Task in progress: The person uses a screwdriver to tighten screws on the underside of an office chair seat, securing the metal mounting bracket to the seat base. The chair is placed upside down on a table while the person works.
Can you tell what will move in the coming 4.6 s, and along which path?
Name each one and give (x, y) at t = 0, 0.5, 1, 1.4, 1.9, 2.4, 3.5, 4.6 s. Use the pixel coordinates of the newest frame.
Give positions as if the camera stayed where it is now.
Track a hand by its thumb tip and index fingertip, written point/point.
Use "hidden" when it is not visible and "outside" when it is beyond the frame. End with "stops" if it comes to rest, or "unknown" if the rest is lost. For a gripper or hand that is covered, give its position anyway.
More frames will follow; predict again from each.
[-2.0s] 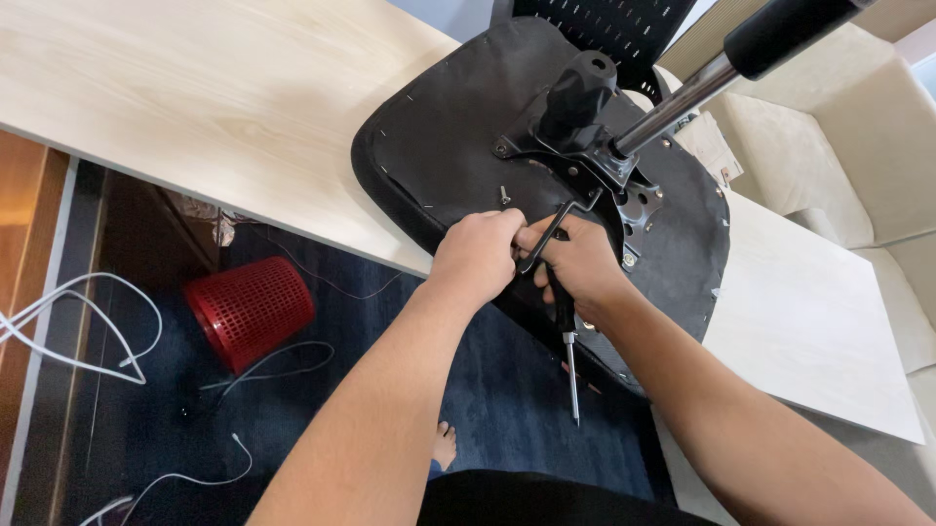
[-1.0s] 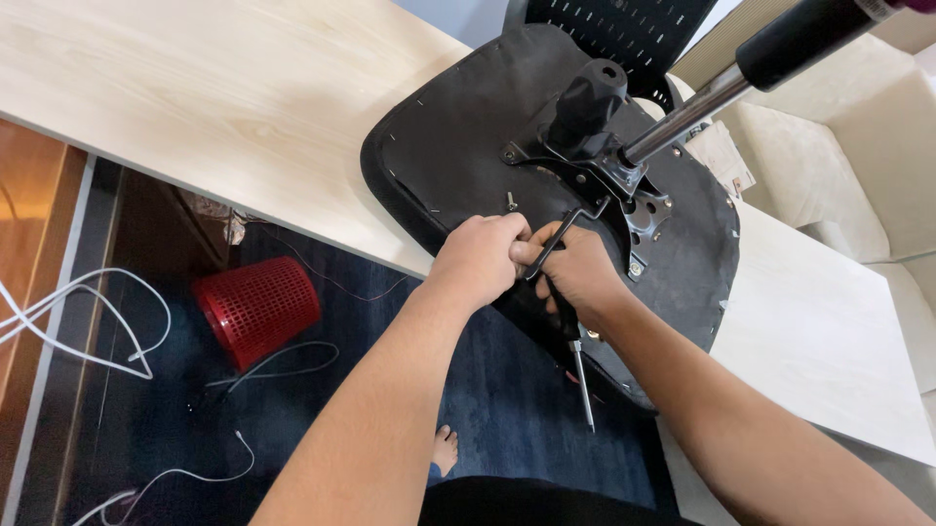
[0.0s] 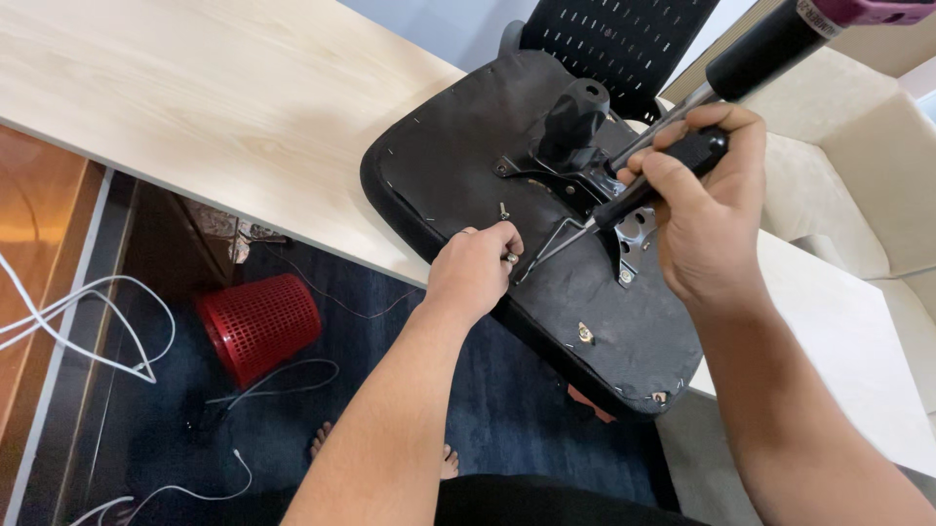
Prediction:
black-handled screwdriver: (611, 212) (599, 207) (594, 205) (569, 200) (569, 194) (547, 197) (525, 180) (563, 198)
right hand: (658, 155)/(704, 117) (637, 155)/(683, 121) (608, 160)/(647, 124) (571, 173)/(593, 124) (579, 178)/(589, 120) (582, 181)/(546, 137) (545, 147)/(508, 120) (564, 166)/(586, 127)

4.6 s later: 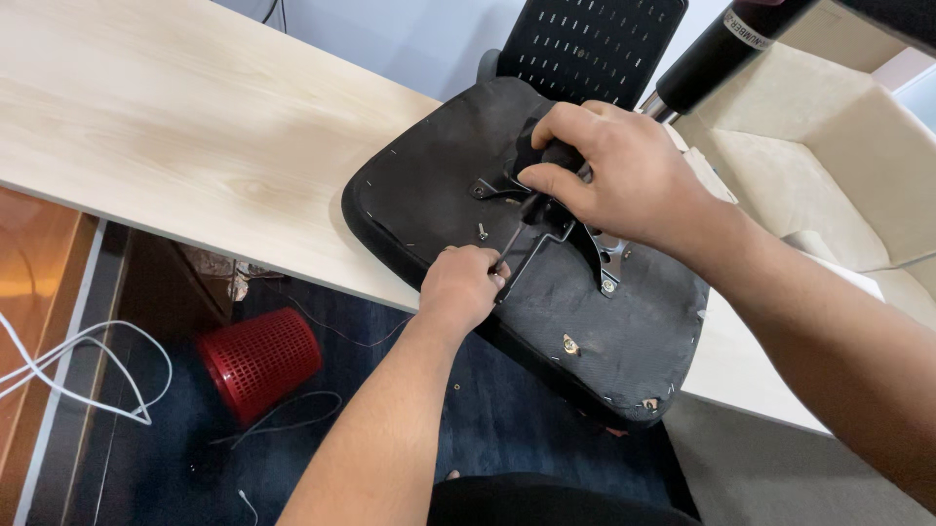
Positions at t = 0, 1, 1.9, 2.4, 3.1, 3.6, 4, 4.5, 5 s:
black-handled screwdriver: (532, 209) (559, 219) (555, 217) (540, 220) (530, 218) (518, 217) (488, 206) (503, 201) (524, 210)
left hand: (502, 279)/(501, 276) (491, 277)/(489, 260) (496, 278)/(489, 268) (494, 273)/(491, 265) (489, 281)/(485, 261) (493, 283)/(486, 265) (489, 282)/(486, 263) (480, 277)/(487, 270) (485, 287)/(494, 271)
right hand: (530, 179)/(546, 142) (580, 200)/(592, 177) (587, 211)/(579, 171) (570, 218)/(551, 180) (560, 215)/(538, 182) (574, 210)/(542, 186) (522, 185)/(498, 171) (524, 178)/(503, 148) (533, 201)/(519, 165)

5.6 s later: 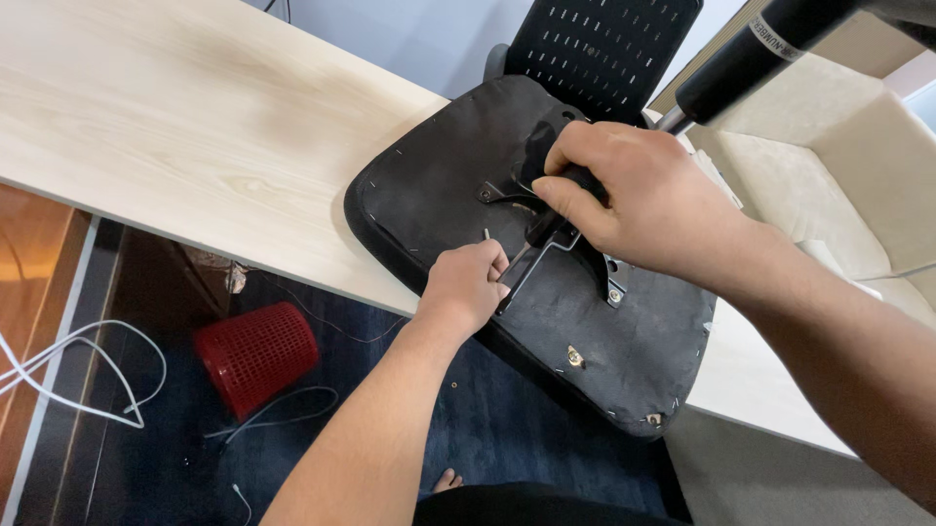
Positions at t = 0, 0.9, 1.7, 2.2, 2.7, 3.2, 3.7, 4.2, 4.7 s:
black-handled screwdriver: (544, 226) (528, 212) (535, 203) (534, 212) (526, 232) (565, 192) (600, 181) (624, 179) (545, 226)
left hand: (501, 292)/(500, 274) (496, 288)/(500, 279) (495, 289)/(495, 276) (485, 290)/(495, 274) (477, 280)/(493, 270) (491, 285)/(494, 272) stops
right hand: (542, 192)/(557, 172) (545, 190)/(536, 149) (535, 180)/(540, 130) (519, 184)/(545, 141) (522, 216)/(531, 171) (573, 152)/(610, 56) (659, 125)/outside (696, 131)/outside (563, 188)/(609, 136)

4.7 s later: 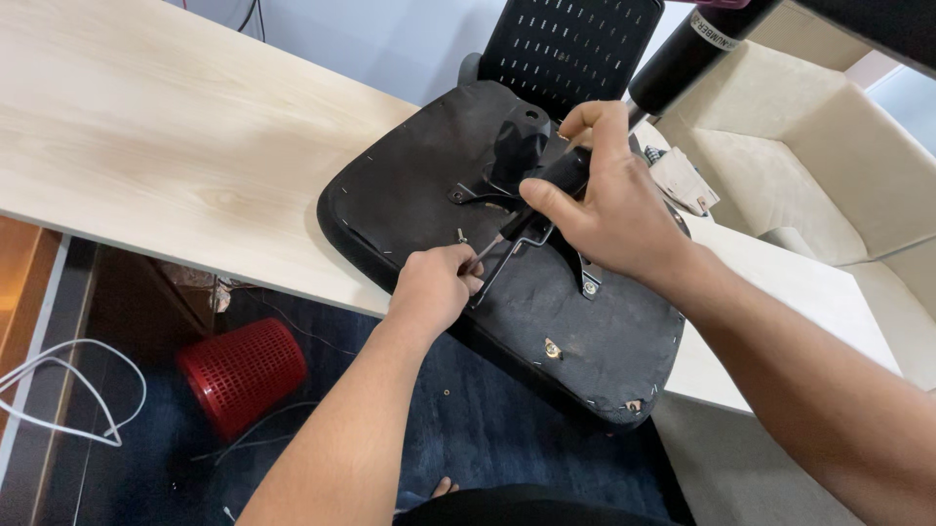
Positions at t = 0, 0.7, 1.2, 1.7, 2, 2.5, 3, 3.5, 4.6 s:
black-handled screwdriver: (519, 221) (533, 211) (536, 221) (540, 224) (538, 229) (528, 234) (513, 229) stops
right hand: (535, 182)/(575, 129) (554, 176)/(590, 129) (553, 186)/(584, 145) (561, 192)/(597, 152) (558, 202)/(593, 160) (553, 230)/(561, 180) (524, 225)/(527, 182) (516, 208)/(526, 169) (524, 206)/(546, 170)

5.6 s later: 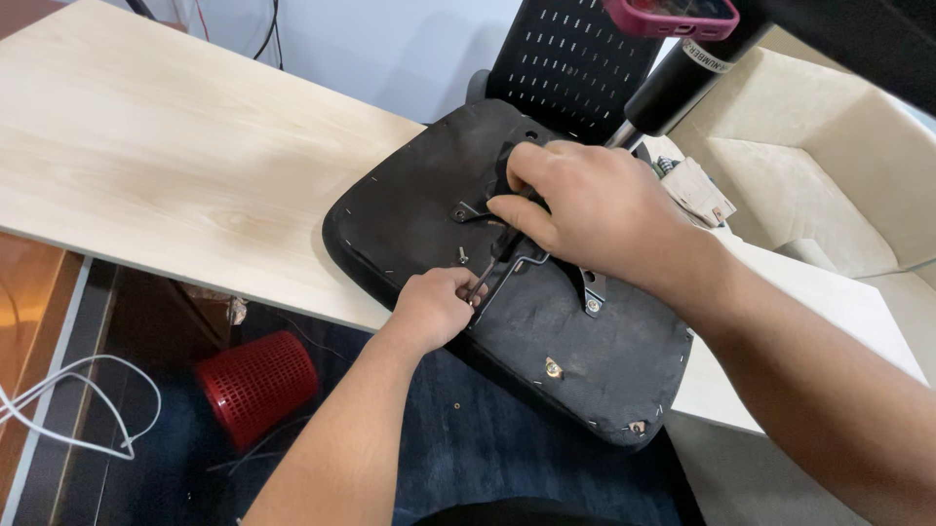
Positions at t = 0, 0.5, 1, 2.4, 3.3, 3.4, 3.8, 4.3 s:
black-handled screwdriver: (506, 243) (515, 243) (518, 241) (503, 244) (499, 243) (498, 241) (484, 244) (486, 239)
left hand: (465, 304)/(482, 295) (469, 301)/(479, 293) (471, 308)/(483, 294) (474, 310)/(483, 294) (481, 303)/(480, 298) stops
right hand: (504, 214)/(524, 184) (516, 212)/(543, 188) (516, 209)/(545, 180) (500, 216)/(511, 186) (498, 223)/(509, 179) (492, 220)/(507, 172) (469, 220)/(476, 174) (477, 212)/(474, 159)

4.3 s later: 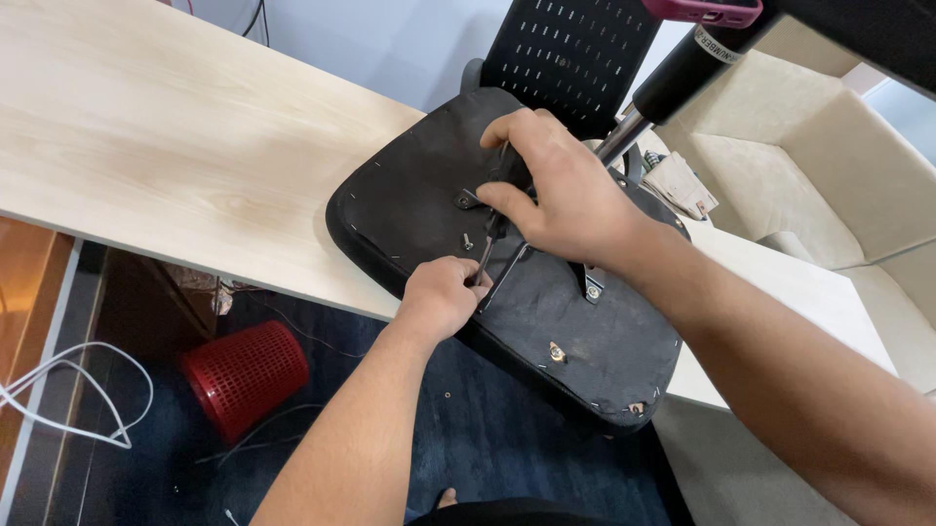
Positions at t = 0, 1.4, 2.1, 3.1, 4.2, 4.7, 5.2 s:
black-handled screwdriver: (497, 224) (506, 230) (507, 227) (524, 218) (519, 222) (524, 231) (511, 227)
left hand: (484, 292)/(484, 289) (474, 289)/(484, 289) (480, 289)/(482, 287) (464, 290)/(483, 285) (475, 292)/(475, 280) (471, 291)/(478, 284) (480, 286)/(485, 286)
right hand: (488, 196)/(488, 143) (503, 206)/(499, 149) (508, 204)/(510, 155) (535, 190)/(537, 135) (515, 189)/(530, 149) (535, 214)/(534, 161) (514, 209)/(515, 166)

